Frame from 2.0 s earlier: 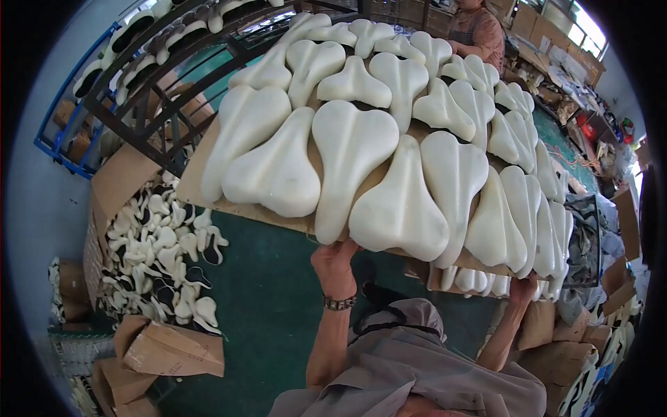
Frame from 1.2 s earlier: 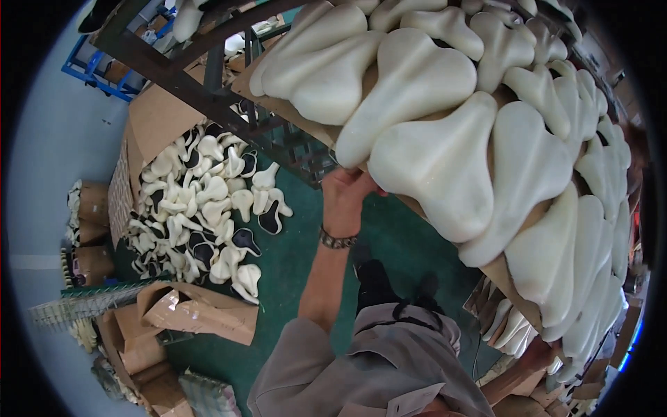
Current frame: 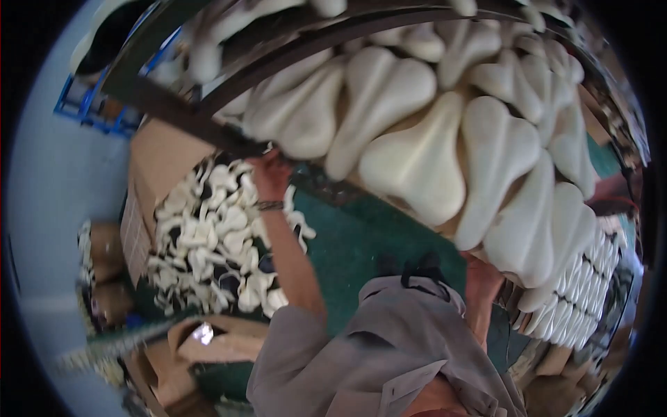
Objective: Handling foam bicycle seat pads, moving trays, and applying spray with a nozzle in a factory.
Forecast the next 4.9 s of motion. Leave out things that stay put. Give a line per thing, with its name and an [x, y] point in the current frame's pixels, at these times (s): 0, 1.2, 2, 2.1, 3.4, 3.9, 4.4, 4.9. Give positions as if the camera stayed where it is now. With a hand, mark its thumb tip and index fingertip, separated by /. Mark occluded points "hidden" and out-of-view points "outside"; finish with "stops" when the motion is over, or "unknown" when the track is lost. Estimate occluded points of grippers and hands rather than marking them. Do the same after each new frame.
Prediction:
board tray of white foam seat pads: [438, 120] [606, 222] [600, 134] [596, 125] hidden hidden hidden hidden
pair of yellowish spray hoses: hidden [522, 385] [522, 385] [522, 385] [522, 385] [522, 385] [516, 396] outside
left hand: [253, 161]/[278, 156] [267, 152]/[275, 141] [310, 135]/[311, 123] [319, 132]/[320, 119] [478, 260]/[471, 270] [532, 350]/[528, 347] [523, 408]/[526, 405] outside
right hand: [492, 255]/[489, 233] [520, 309]/[510, 287] [574, 203]/[560, 197] [578, 192]/[564, 187] [517, 369]/[506, 371] [513, 416]/outside outside outside

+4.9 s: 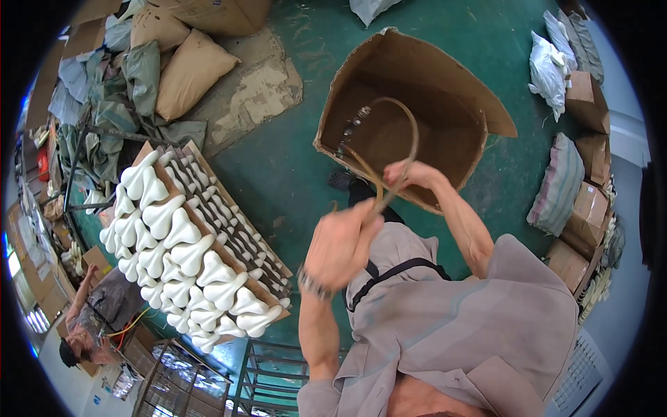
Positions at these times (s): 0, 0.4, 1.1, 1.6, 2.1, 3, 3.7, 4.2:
metal spray gun with green nozzle: [352, 127] [369, 138] [213, 413] [293, 399] [287, 402] [245, 393] [221, 380] [208, 370]
pair of yellowish spray hoses: [386, 193] [409, 244] [319, 280] [320, 305] [324, 303] [305, 287] [296, 268] [283, 263]
left hand: [377, 222]/[374, 208] [368, 319]/[364, 301] [358, 302]/[352, 301] [371, 310]/[379, 307] [362, 307]/[367, 308] [349, 291]/[355, 292] [336, 272]/[342, 274] [326, 270]/[331, 272]
right hand: [390, 178]/[384, 174] [370, 139]/[370, 139] [241, 412]/[207, 399] [291, 396]/[281, 404] [288, 403]/[280, 404] [242, 389]/[236, 397] [222, 376]/[216, 383] [198, 362]/[201, 374]

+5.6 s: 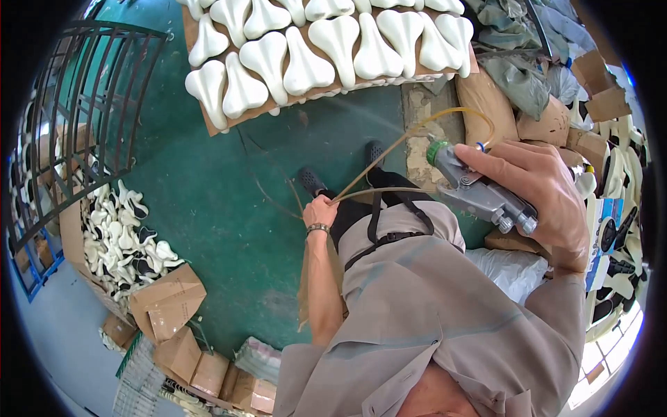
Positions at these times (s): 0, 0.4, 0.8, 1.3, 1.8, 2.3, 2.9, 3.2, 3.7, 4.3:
metal spray gun with green nozzle: [477, 188] [525, 146] [545, 177] [538, 209] [555, 209] [575, 182] [577, 182] [588, 165] [593, 167] [604, 180]
pair of yellowish spray hoses: [365, 175] [413, 177] [434, 178] [430, 184] [447, 182] [485, 171] [503, 161] [513, 162] [523, 161] [533, 162]
left hand: [337, 201]/[329, 204] [359, 201]/[350, 204] [362, 195]/[352, 197] [362, 199]/[352, 202] [366, 197]/[355, 197] [395, 195]/[384, 196] [398, 187]/[386, 188] [397, 189]/[387, 190] [404, 183]/[393, 183] [407, 180]/[396, 179]
right hand: [490, 209]/[466, 136] [531, 177]/[515, 100] [547, 199]/[540, 143] [545, 219]/[539, 172] [562, 223]/[563, 170] [575, 199]/[573, 154] [580, 195]/[578, 153] [590, 182]/[590, 140] [595, 179]/[596, 146] [601, 195]/[605, 159]

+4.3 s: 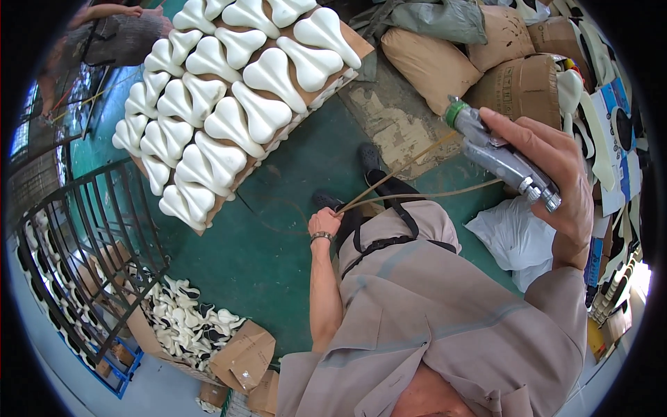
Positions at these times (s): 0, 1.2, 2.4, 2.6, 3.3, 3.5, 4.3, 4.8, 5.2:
board tray of white foam seat pads: [208, 99] [208, 99] [208, 99] [208, 99] [208, 99] [221, 93] [202, 122] [186, 124] [189, 131]
metal spray gun with green nozzle: [500, 154] [536, 148] [392, 317] [368, 310] hidden hidden hidden hidden hidden
pair of yellowish spray hoses: [375, 188] [394, 171] [303, 286] [338, 255] [324, 214] [324, 214] hidden hidden hidden
left hand: [340, 215]/[332, 217] [339, 214]/[331, 216] [243, 247]/[238, 242] [286, 261]/[280, 251] [247, 181]/[254, 175] [260, 172]/[262, 164] [240, 197]/[240, 196] [213, 212]/[213, 212] [215, 212]/[215, 212]
right hand: [508, 181]/[483, 113] [541, 184]/[528, 109] [398, 325]/[399, 326] [377, 305]/[378, 309] [405, 197]/[409, 199] [381, 72]/[387, 67] [379, 69]/[382, 74] [360, 83]/[355, 86] [351, 84]/[345, 89]

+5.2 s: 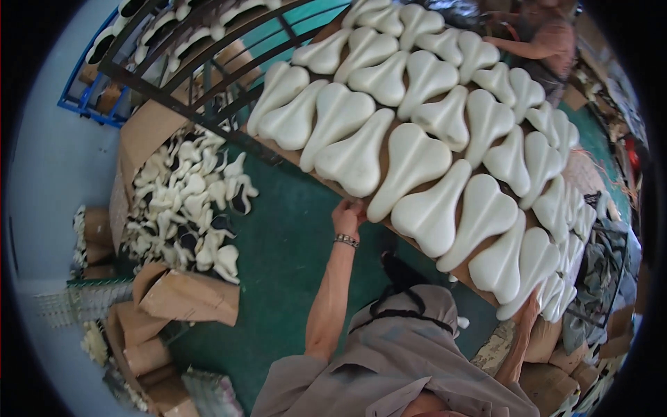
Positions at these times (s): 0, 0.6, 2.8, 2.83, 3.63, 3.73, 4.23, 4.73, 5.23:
board tray of white foam seat pads: [427, 136] [436, 125] [522, 172] [522, 169] [509, 124] [508, 124] [561, 119] [564, 102] [564, 102]
left hand: [357, 202]/[356, 202] [344, 172]/[343, 169] [325, 188]/[332, 184] [323, 188]/[330, 184] [417, 166]/[421, 166] [416, 167]/[419, 166] [427, 177]/[424, 185] [454, 113]/[455, 130] [511, 238]/[507, 248]
right hand: [532, 281]/[522, 278] [528, 309]/[517, 304] [546, 307]/[529, 317] [546, 305]/[528, 316] [619, 155]/[608, 165] [626, 164]/[616, 170] [602, 163]/[593, 172] [588, 212]/[587, 210] outside

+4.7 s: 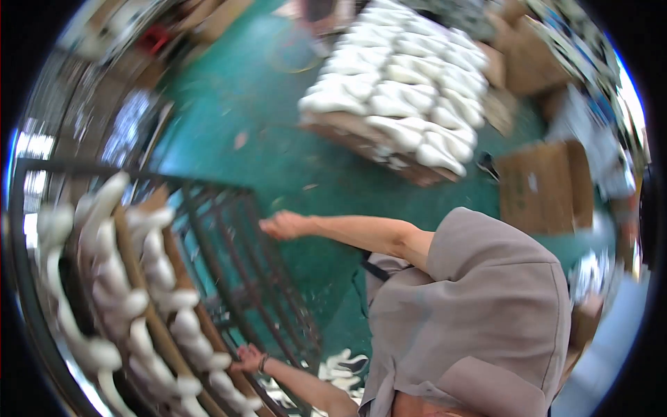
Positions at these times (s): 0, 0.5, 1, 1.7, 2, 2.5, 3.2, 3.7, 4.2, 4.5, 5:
white foam seat pad with black underside: [487, 165] [487, 165] [487, 165] [487, 165] [487, 165] [491, 162] [532, 94] [504, 48] [449, 20] [444, 22] [458, 22]
left hand: [228, 367]/[236, 349] [308, 306]/[317, 306] [437, 287]/[435, 290] [517, 153]/[513, 153] [499, 162]/[498, 154] [494, 165]/[495, 160] [531, 99]/[530, 98] [501, 101]/[495, 108] [551, 185]/[550, 193] [552, 178]/[551, 186] [516, 173]/[509, 175]
right hand: [270, 234]/[268, 229] [515, 237]/[512, 243] [525, 198]/[523, 200] [568, 162]/[571, 159] [569, 176]/[570, 173] [568, 176]/[569, 172] [550, 108]/[541, 111] [514, 54]/[511, 55] [449, 23]/[449, 26] [443, 27]/[446, 35] [522, 83]/[519, 85]

